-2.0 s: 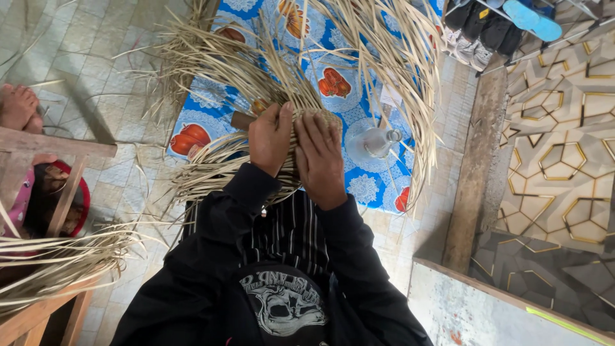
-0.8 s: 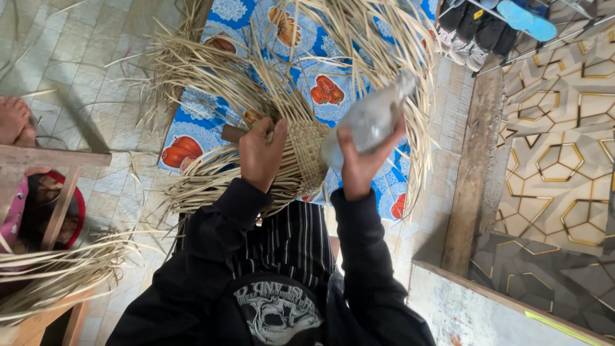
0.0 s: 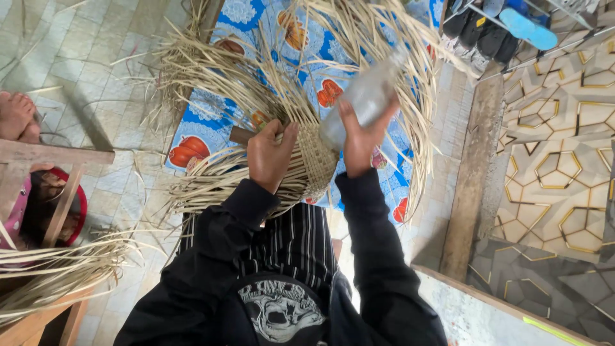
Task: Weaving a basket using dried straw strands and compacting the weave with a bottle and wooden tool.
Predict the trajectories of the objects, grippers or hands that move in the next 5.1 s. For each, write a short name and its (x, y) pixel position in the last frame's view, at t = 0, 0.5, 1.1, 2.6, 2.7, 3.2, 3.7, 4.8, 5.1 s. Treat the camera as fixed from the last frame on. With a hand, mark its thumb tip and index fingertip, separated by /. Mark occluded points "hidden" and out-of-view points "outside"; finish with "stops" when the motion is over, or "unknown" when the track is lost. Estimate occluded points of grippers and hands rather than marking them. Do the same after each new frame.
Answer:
clear glass bottle: (363, 98) (362, 106) (389, 109) (367, 109) stops
right hand: (338, 100)/(388, 86) (336, 110)/(389, 92) (360, 109)/(409, 102) (327, 108)/(319, 115) (325, 108)/(315, 112) (310, 98)/(309, 103) (311, 103)/(304, 102) (319, 109)/(323, 114) (314, 106)/(319, 111)

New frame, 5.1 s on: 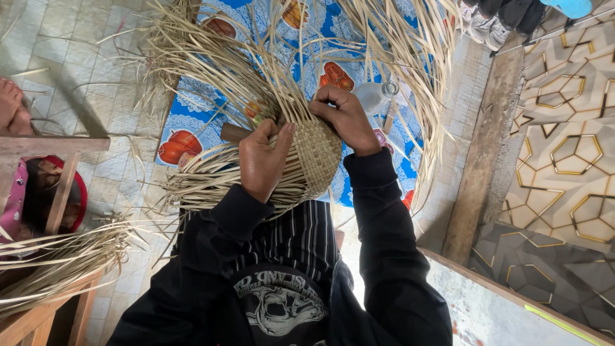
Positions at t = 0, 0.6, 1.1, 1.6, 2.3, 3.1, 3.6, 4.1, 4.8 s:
clear glass bottle: (373, 97) (373, 97) (373, 97) (373, 97) (393, 144) (375, 109) (371, 122) (362, 171) (353, 139)
partly woven straw basket: (310, 154) (310, 155) (298, 164) (307, 159) (306, 160) (305, 160) (300, 160) (303, 155) (292, 159)
right hand: (310, 102)/(315, 107) (299, 94)/(304, 97) (311, 167)/(313, 139) (340, 130)/(390, 123) (379, 144)/(417, 138) (341, 120)/(411, 112) (331, 139)/(403, 131) (311, 183)/(388, 158) (307, 162)/(383, 147)

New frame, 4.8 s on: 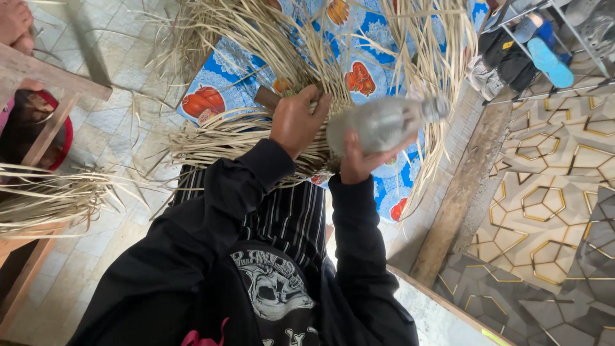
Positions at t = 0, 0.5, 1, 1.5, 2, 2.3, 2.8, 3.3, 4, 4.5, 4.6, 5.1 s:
clear glass bottle: (384, 123) (379, 108) (392, 137) (378, 164) (422, 159) (402, 144) (407, 160) (412, 147) (395, 169) (390, 180) (400, 166) (401, 176)
partly woven straw basket: (324, 130) (321, 134) (335, 126) (341, 126) (338, 129) stops
right hand: (344, 130)/(415, 131) (330, 118)/(410, 99) (356, 138)/(422, 128) (334, 167)/(391, 150) (417, 155)/(436, 164) (369, 150)/(430, 160) (376, 158)/(441, 168) (383, 147)/(440, 157) (362, 168)/(421, 171) (359, 179)/(420, 187) (372, 161)/(435, 178) (367, 177)/(428, 177)

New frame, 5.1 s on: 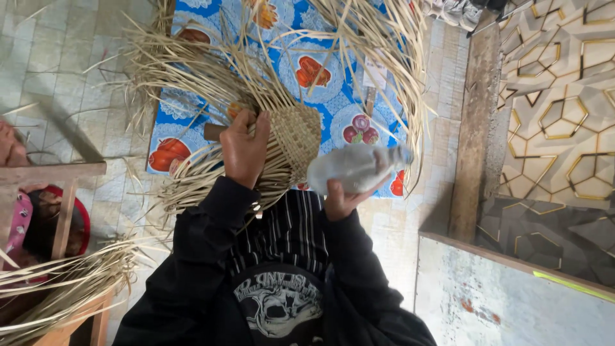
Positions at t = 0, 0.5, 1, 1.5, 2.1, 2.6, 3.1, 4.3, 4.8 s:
clear glass bottle: (356, 168) (358, 171) (362, 157) (375, 127) (372, 115) (362, 117) (362, 117) (362, 120) (365, 163)
right hand: (326, 180)/(390, 157) (337, 184)/(389, 155) (341, 169)/(393, 139) (364, 123)/(396, 125) (343, 113)/(390, 107) (344, 149)/(364, 144) (322, 151)/(322, 111) (342, 115)/(378, 110) (346, 165)/(399, 144)

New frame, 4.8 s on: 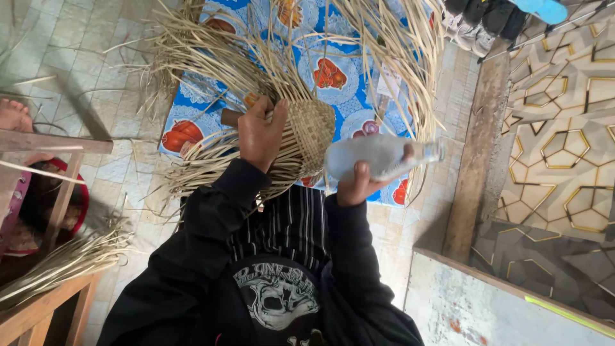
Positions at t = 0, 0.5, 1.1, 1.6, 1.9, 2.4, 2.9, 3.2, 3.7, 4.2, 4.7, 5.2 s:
clear glass bottle: (378, 158) (373, 138) (375, 152) (371, 130) (371, 159) (366, 183) (379, 130) (387, 155) (381, 143) stops
partly woven straw basket: (306, 135) (304, 132) (305, 133) (304, 132) (305, 135) (303, 133) (305, 134) (306, 135) (308, 134) (305, 136) (307, 151) (307, 147)
brown wooden stick tool: (230, 118) (230, 117) (229, 117) (229, 117) (231, 120) (233, 118) (235, 120) (235, 123) (236, 121) (235, 125) (233, 135) (235, 136)
left hand: (276, 98)/(274, 119) (280, 103)/(275, 120) (278, 103)/(273, 119) (279, 103)/(276, 124) (280, 107)/(274, 125) (279, 102)/(274, 121) (279, 100)/(277, 122) (278, 100)/(275, 121) (281, 98)/(275, 122) (282, 104)/(277, 126) (279, 117)/(279, 135) (279, 116)/(275, 139)
right hand: (359, 159)/(411, 145) (350, 134)/(409, 127) (347, 152)/(407, 146) (347, 128)/(411, 119) (349, 138)/(410, 129) (341, 188)/(401, 175) (354, 124)/(404, 118) (358, 151)/(407, 151) (356, 162)/(387, 166) (322, 136)/(326, 124) (345, 148)/(340, 122) (318, 186)/(332, 162)

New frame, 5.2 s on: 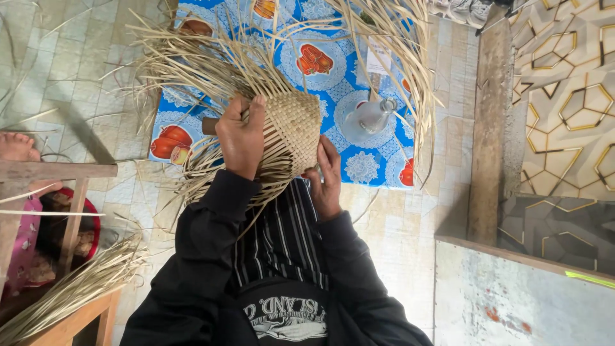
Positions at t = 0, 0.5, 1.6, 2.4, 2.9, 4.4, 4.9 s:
clear glass bottle: (371, 117) (371, 117) (374, 120) (352, 98) (348, 124) (350, 140) (328, 115)
left hand: (254, 100)/(253, 125) (255, 97)/(252, 124) (254, 100)/(252, 124) (255, 100)/(254, 123) (256, 100)/(255, 123) (253, 98)/(259, 112) (248, 99)/(251, 115)
right hand: (308, 171)/(319, 143) (308, 148)/(327, 122) (351, 114)/(392, 111) (319, 102)/(391, 84) (306, 128)/(379, 98) (312, 151)/(372, 117) (289, 137)/(357, 87)

